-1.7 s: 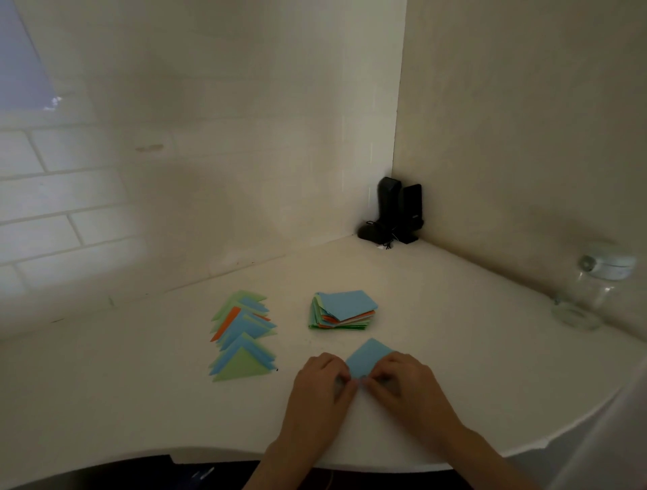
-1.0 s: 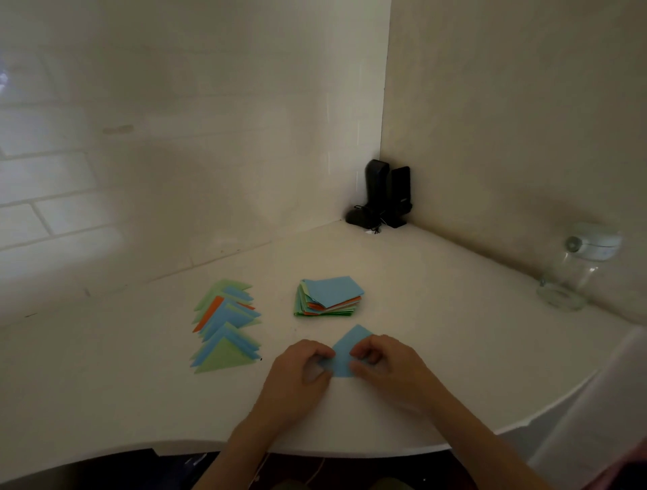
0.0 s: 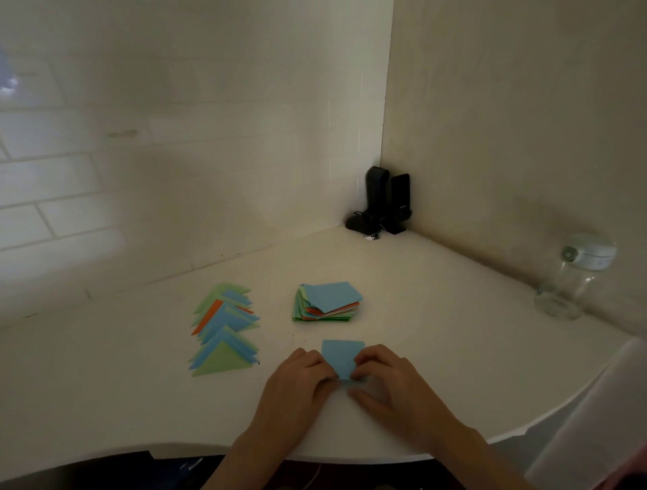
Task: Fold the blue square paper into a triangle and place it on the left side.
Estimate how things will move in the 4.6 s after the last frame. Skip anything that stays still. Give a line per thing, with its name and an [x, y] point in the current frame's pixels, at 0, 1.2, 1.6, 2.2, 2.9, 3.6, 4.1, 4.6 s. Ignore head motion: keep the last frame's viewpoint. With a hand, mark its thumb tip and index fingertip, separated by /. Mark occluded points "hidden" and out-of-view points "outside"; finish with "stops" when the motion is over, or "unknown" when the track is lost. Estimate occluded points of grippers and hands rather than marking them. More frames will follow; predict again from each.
blue paper sheet: [343, 359] [344, 360] [341, 363] [331, 365] [330, 364] [334, 364] [300, 307] [333, 300]
blue paper sheet: [332, 296] [332, 296] [332, 296] [332, 296] [332, 296] [332, 296] [332, 296] [359, 289]
stack of colored paper squares: [327, 305] [327, 305] [327, 305] [327, 305] [327, 305] [327, 305] [325, 304] [355, 299]
left hand: [335, 379]/[337, 379] [321, 363]/[336, 358] [342, 373]/[340, 363] [320, 372]/[311, 376] [318, 361]/[304, 360] [334, 361]/[323, 336] [287, 304]/[282, 306] [323, 302]/[319, 301]
right hand: [352, 391]/[353, 380] [376, 363]/[351, 335] [355, 365]/[347, 357] [348, 367]/[351, 368] [342, 364]/[352, 351] [355, 369]/[354, 355] [332, 325]/[335, 292] [354, 313]/[351, 296]

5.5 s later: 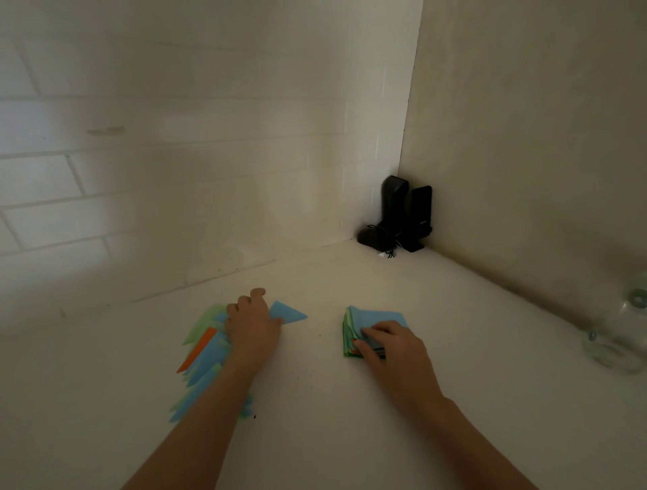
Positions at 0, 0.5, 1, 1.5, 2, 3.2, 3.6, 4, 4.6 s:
blue paper sheet: [379, 321] [381, 323] [369, 392] [362, 390] [358, 394] [357, 403] [359, 405] [363, 408] [357, 397]
left hand: [278, 313]/[262, 292] [332, 395]/[335, 374] [353, 423]/[352, 415] [352, 420]/[344, 414] [322, 431]/[344, 397] [345, 402]/[323, 396] [324, 396]/[327, 395] [366, 444]/[354, 428] [344, 417]/[350, 415]
right hand: [357, 341]/[364, 330] [376, 337]/[379, 340] [354, 425]/[357, 427] [352, 421]/[360, 398] [348, 418]/[354, 413] [361, 426]/[376, 413] [363, 423]/[365, 382] [396, 425]/[376, 396] [369, 410]/[366, 395]

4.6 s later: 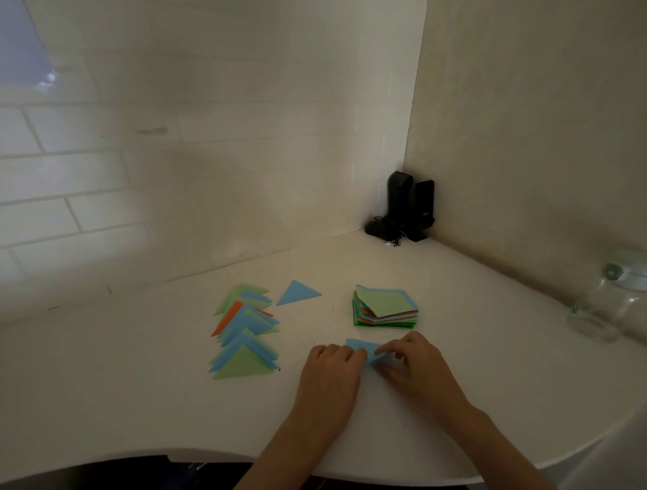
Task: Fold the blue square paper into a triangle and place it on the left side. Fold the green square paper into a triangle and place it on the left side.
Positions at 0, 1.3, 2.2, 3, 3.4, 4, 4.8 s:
blue paper sheet: [366, 352] [354, 354] [360, 353] [309, 295] stops
green paper sheet: [385, 302] [385, 302] [385, 302] [382, 295] [385, 294] [376, 349] [375, 346]
left hand: [355, 369]/[360, 369] [330, 352]/[320, 352] [351, 346]/[343, 329] [292, 293]/[289, 287] [339, 314]/[341, 302] [355, 371]/[360, 344] [368, 363]/[359, 362]
right hand: [376, 366]/[373, 354] [372, 354]/[377, 352] [379, 356]/[382, 347] [373, 312]/[370, 311] [381, 311]/[385, 309] [375, 371]/[380, 374] [367, 366]/[372, 356]

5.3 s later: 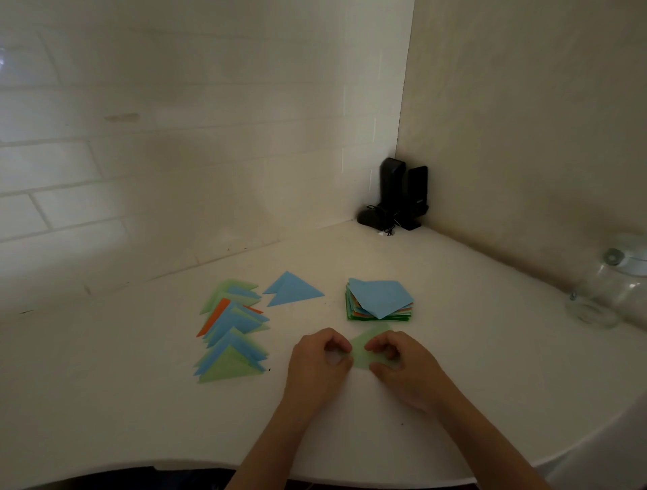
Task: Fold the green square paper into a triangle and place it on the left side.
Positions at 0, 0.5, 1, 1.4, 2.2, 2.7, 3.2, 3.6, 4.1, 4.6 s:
green paper sheet: [369, 347] [365, 347] [361, 354] [360, 352] [364, 351] [367, 354] [373, 363] [363, 360] [358, 354] [356, 357]
left hand: [350, 356]/[349, 350] [330, 372]/[352, 343] [349, 368]/[356, 367] [354, 363]/[353, 355] [356, 359]/[342, 345] [336, 352]/[361, 353] [384, 392]/[358, 382] [352, 370]/[348, 374] [351, 374]/[339, 371] [345, 356]/[333, 361]
right hand: [371, 365]/[368, 350] [369, 354]/[375, 359] [369, 366]/[368, 357] [360, 378]/[371, 372] [362, 364]/[377, 350] [368, 365]/[363, 337] [400, 369]/[376, 358] [371, 371]/[367, 360] [361, 351]/[375, 357] [360, 355]/[379, 357]

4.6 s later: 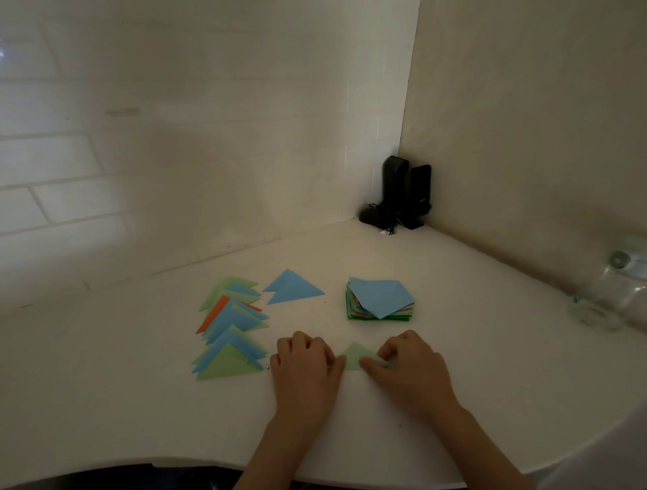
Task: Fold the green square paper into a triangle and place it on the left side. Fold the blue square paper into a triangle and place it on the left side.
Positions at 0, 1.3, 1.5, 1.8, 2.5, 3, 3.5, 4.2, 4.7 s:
green paper sheet: [356, 357] [328, 333] [305, 309] [306, 296] [300, 299] stops
blue paper sheet: [382, 297] [382, 297] [380, 292] [378, 293] [378, 336] [372, 344] [370, 348] [369, 349] [363, 353]
left hand: [345, 356]/[332, 360] [314, 327]/[313, 324] [292, 305]/[292, 301] [292, 292]/[292, 290] [353, 359]/[360, 345] [359, 366]/[351, 368] [362, 369]/[351, 368] [341, 378]/[356, 353] [356, 370]/[356, 371]
right hand: [360, 355]/[379, 357] [381, 325]/[385, 310] [374, 318]/[378, 308] [376, 321]/[379, 319] [375, 359]/[377, 358] [367, 371]/[370, 375] [363, 373]/[374, 354] [363, 364]/[369, 367] [376, 372]/[376, 375]

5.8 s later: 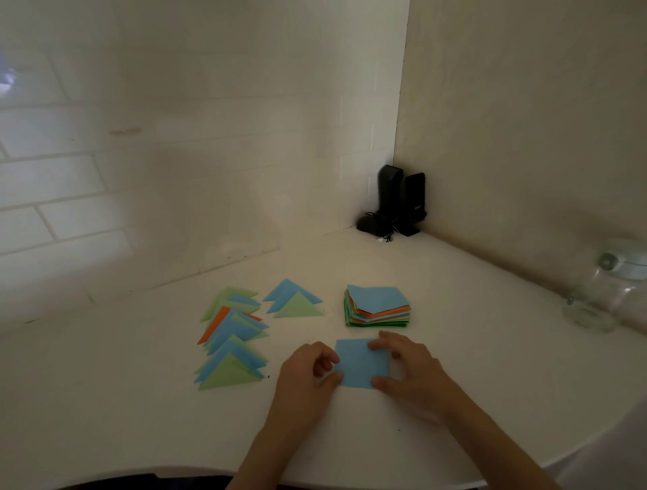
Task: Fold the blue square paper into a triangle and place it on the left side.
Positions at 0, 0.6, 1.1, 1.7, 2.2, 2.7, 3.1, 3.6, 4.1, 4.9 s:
blue paper sheet: [362, 363] [372, 370] [361, 365] [352, 359] [348, 363] [351, 365] [356, 360] [306, 321] [308, 314] [305, 315]
blue paper sheet: [378, 298] [378, 298] [378, 298] [378, 298] [378, 298] [378, 298] [378, 298] [372, 297] [375, 302] [382, 356]
left hand: [338, 378]/[336, 366] [390, 401]/[370, 376] [344, 381]/[348, 386] [343, 366]/[327, 381] [336, 365]/[322, 370] [323, 390]/[326, 367] [355, 359]/[332, 334] [291, 317]/[288, 311] [294, 308]/[288, 298] [362, 381]/[362, 376]
right hand: [370, 379]/[368, 344] [400, 374]/[382, 359] [370, 377]/[364, 365] [353, 359]/[371, 362] [358, 363]/[374, 349] [379, 364]/[381, 358] [378, 361]/[378, 359] [363, 317]/[372, 290] [366, 324]/[364, 325] [376, 378]/[372, 382]

